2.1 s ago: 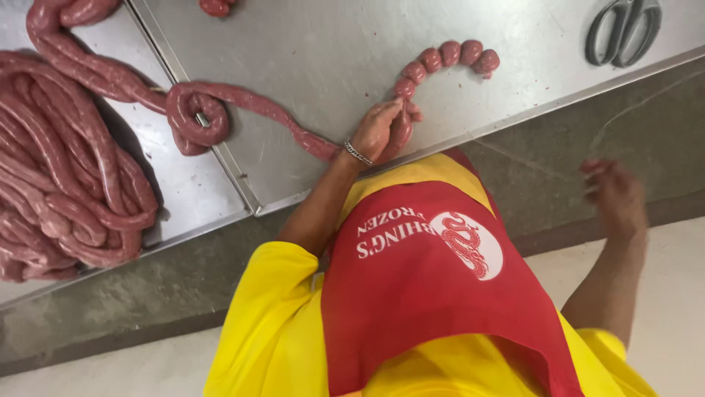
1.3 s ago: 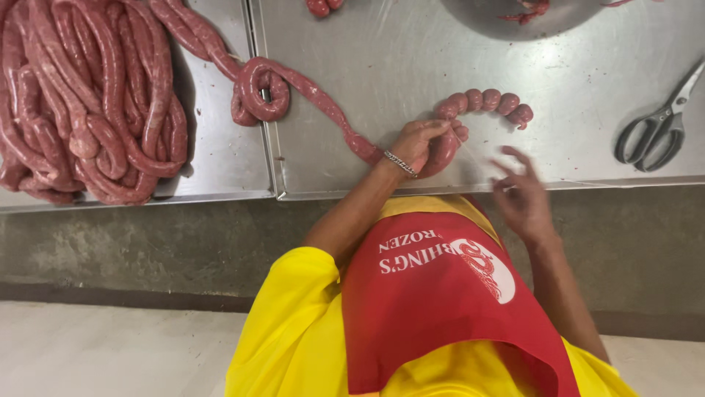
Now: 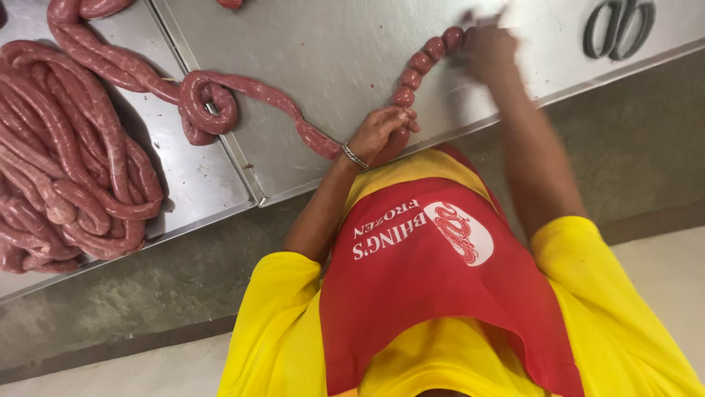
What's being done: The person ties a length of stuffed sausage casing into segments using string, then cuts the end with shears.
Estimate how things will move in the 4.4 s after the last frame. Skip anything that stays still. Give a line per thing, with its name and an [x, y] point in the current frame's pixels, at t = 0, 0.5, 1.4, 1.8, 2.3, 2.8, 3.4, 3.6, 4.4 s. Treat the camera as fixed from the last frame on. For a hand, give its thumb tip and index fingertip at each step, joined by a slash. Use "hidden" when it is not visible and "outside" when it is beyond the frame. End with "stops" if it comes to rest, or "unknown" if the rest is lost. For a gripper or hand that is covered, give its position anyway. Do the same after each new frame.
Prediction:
long sausage casing, partly tied into links: [398, 137] [394, 106] [399, 104] [372, 134] [381, 127] [397, 117] [389, 130] [379, 133] [369, 128]
thin white string: [539, 146] [550, 126] [570, 137] [580, 121] [462, 106] [514, 122] [607, 151] [566, 187] [552, 89]
left hand: [401, 116]/[411, 118] [381, 75]/[397, 80] [403, 87]/[401, 80] [363, 167]/[341, 156] [394, 148]/[359, 121] [424, 86]/[421, 94] [407, 90]/[409, 112] [398, 94]/[405, 109] [395, 95]/[396, 108]
right hand: [463, 71]/[476, 48] [451, 141]/[431, 126] [579, 138]/[579, 142] [618, 103]/[604, 98] [481, 82]/[495, 42] unknown

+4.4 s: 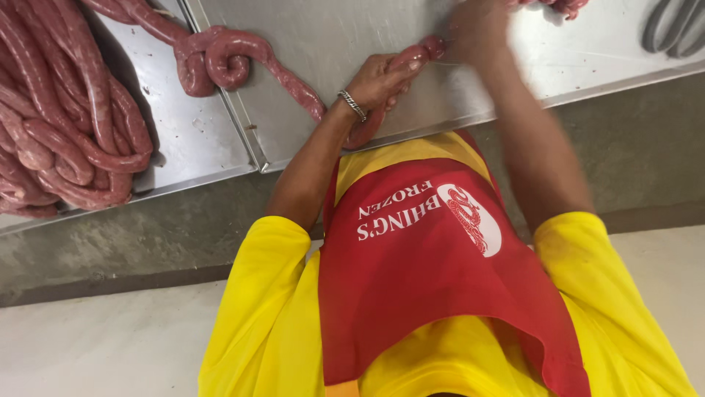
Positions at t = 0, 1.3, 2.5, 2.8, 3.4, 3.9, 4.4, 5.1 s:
long sausage casing, partly tied into links: [386, 97] [372, 73] [355, 83] [358, 77] [369, 68] [346, 78] [350, 65] [358, 86]
thin white string: [589, 77] hidden [567, 186] [575, 171] [597, 129] [540, 185] [580, 66] [559, 156]
left hand: [420, 62]/[418, 78] [385, 66]/[390, 71] [355, 39]/[380, 67] [366, 70]/[371, 80] [375, 63]/[381, 84] [349, 45]/[367, 67] [359, 68]/[360, 80] [366, 65]/[373, 78]
right hand: [450, 60]/[472, 38] [580, 79]/[615, 43] [506, 186]/[505, 190] [547, 44]/outside [603, 132]/[591, 111] [496, 189]/[495, 191] [450, 18]/[479, 8] [529, 189]/[524, 190]

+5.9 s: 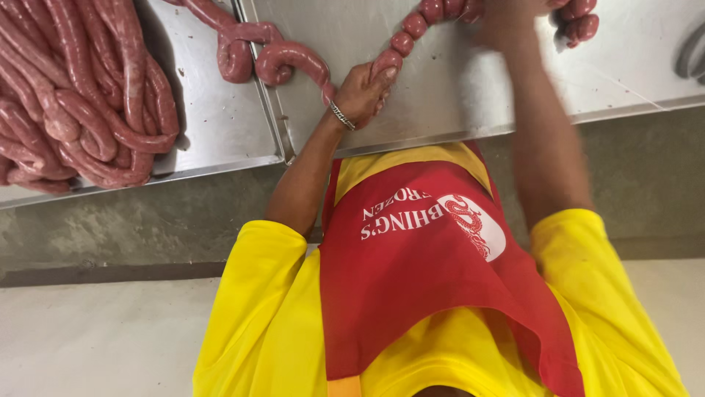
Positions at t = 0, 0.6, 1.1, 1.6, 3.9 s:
long sausage casing, partly tied into links: [386, 66] [386, 64] [378, 92] [394, 79] [400, 51]
thin white string: [622, 90] [620, 149] [523, 170] [637, 86] [454, 101]
left hand: [392, 73]/[392, 82] [390, 66]/[392, 89] [376, 64]/[375, 74] [393, 85]/[399, 96] [406, 67]/[398, 69]
right hand: [480, 36]/outside [634, 163]/[634, 155] [561, 192]/[555, 199] [430, 52]/[417, 21] unknown

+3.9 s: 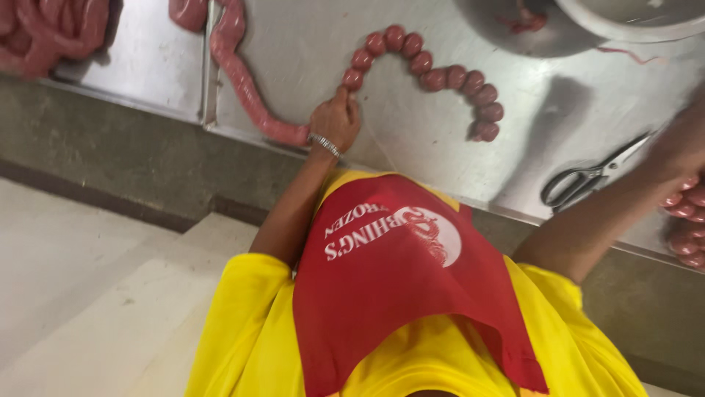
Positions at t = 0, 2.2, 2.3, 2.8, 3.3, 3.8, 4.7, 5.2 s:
long sausage casing, partly tied into links: [352, 82] [334, 88] [334, 86] [339, 77] [341, 88] [345, 90] [343, 82] [351, 105]
thin white string: [380, 149] [380, 149] [380, 149] [380, 149] [496, 227] [478, 231] [450, 237] [424, 168]
left hand: [353, 98]/[347, 96] [333, 96]/[339, 105] [332, 95]/[337, 105] [337, 85]/[342, 96] [338, 93]/[339, 103] [344, 94]/[344, 108] [338, 87]/[338, 98] [345, 120]/[347, 132]

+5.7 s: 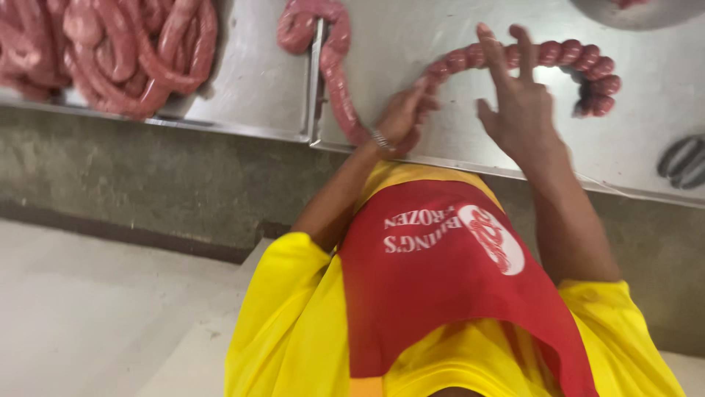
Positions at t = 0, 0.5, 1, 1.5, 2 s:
long sausage casing, partly tied into links: [427, 82] [423, 83] [406, 76] [400, 76] [424, 82]
thin white string: [595, 182] [574, 215] [492, 200] [451, 140] [451, 140]
black-handled kitchen shears: [686, 160] [686, 160] [686, 160] [692, 156] [632, 164]
left hand: [427, 82]/[440, 96] [431, 92]/[436, 94] [405, 86]/[414, 84] [390, 93]/[398, 94] [416, 100]/[425, 104]
right hand: [467, 118]/[474, 54] [599, 231]/[592, 224] [574, 268]/[568, 273] [652, 156]/[682, 154] [612, 207]/[595, 174]

